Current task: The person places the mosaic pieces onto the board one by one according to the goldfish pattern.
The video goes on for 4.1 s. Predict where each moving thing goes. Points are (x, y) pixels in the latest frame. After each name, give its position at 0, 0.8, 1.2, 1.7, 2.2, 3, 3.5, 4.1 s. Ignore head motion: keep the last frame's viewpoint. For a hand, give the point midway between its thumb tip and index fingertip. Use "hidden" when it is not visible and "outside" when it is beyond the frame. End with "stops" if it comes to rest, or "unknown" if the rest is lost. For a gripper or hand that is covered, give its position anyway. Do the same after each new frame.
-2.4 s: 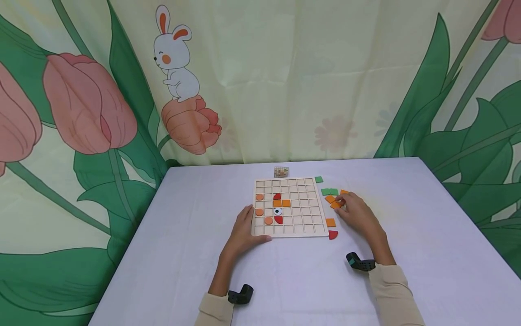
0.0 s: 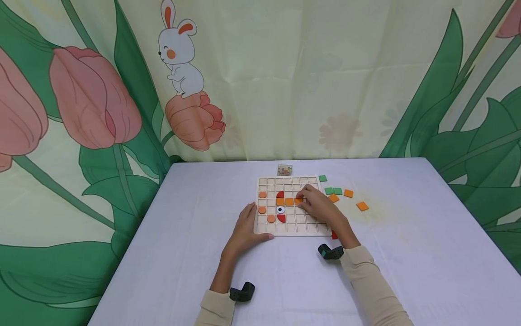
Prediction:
orange square tile: (334, 198) (334, 198) (334, 198) (334, 198) (332, 197) (334, 199) (328, 198) (306, 201)
right hand: (299, 203) (300, 203) (300, 203) (309, 199) (330, 199) (336, 200) (330, 199) (308, 203)

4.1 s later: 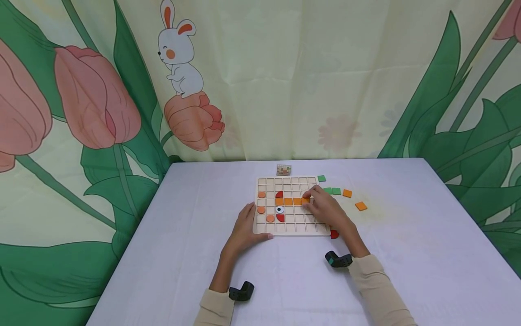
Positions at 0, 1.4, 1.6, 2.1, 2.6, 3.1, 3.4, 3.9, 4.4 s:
orange square tile: (305, 201) (289, 208) stops
right hand: (307, 202) (289, 211) (289, 210) (290, 211) (300, 210) (318, 212) (329, 218) (334, 223) (333, 219)

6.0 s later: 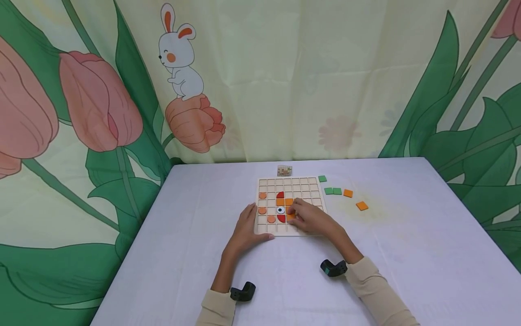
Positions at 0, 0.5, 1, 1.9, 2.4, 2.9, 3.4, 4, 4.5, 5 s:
orange square tile: (348, 193) (348, 193) (348, 193) (348, 193) (348, 193) (348, 193) (348, 192) (346, 193) (339, 191) (317, 199)
right hand: (291, 221) (292, 221) (291, 221) (292, 218) (310, 208) (343, 195) (350, 194) (349, 194) (342, 194) (319, 201)

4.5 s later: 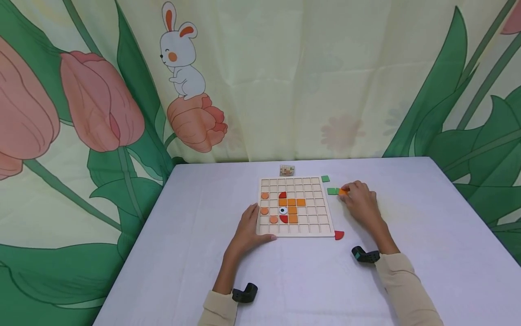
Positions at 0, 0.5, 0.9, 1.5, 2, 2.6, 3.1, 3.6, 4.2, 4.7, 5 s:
orange square tile: (343, 192) (320, 200) (306, 207) (301, 209) stops
right hand: (345, 194) (322, 202) (307, 208) (303, 211) (302, 211) (303, 212) (308, 207) (335, 200) (370, 204) (369, 209) (368, 208)

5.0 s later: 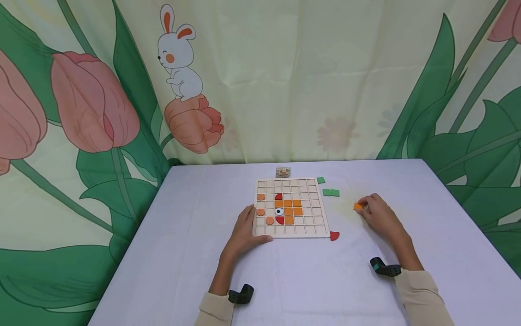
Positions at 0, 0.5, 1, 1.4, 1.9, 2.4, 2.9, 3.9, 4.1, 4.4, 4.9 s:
orange square tile: (358, 207) (355, 207) (341, 207) (323, 210) (305, 216) (299, 219) stops
right hand: (363, 209) (358, 209) (344, 208) (326, 211) (307, 218) (301, 221) (302, 222) (306, 212) (315, 200) (330, 182) (328, 179)

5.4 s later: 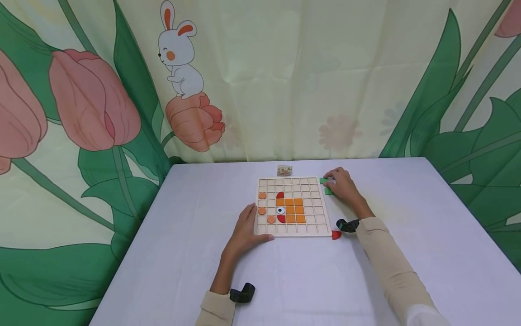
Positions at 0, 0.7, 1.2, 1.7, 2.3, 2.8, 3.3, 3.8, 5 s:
green square tile: (323, 180) (325, 180) (310, 188) (307, 191) stops
right hand: (329, 180) (329, 180) (314, 188) (311, 191) (309, 186) (309, 186) (309, 186) (317, 186) (331, 191)

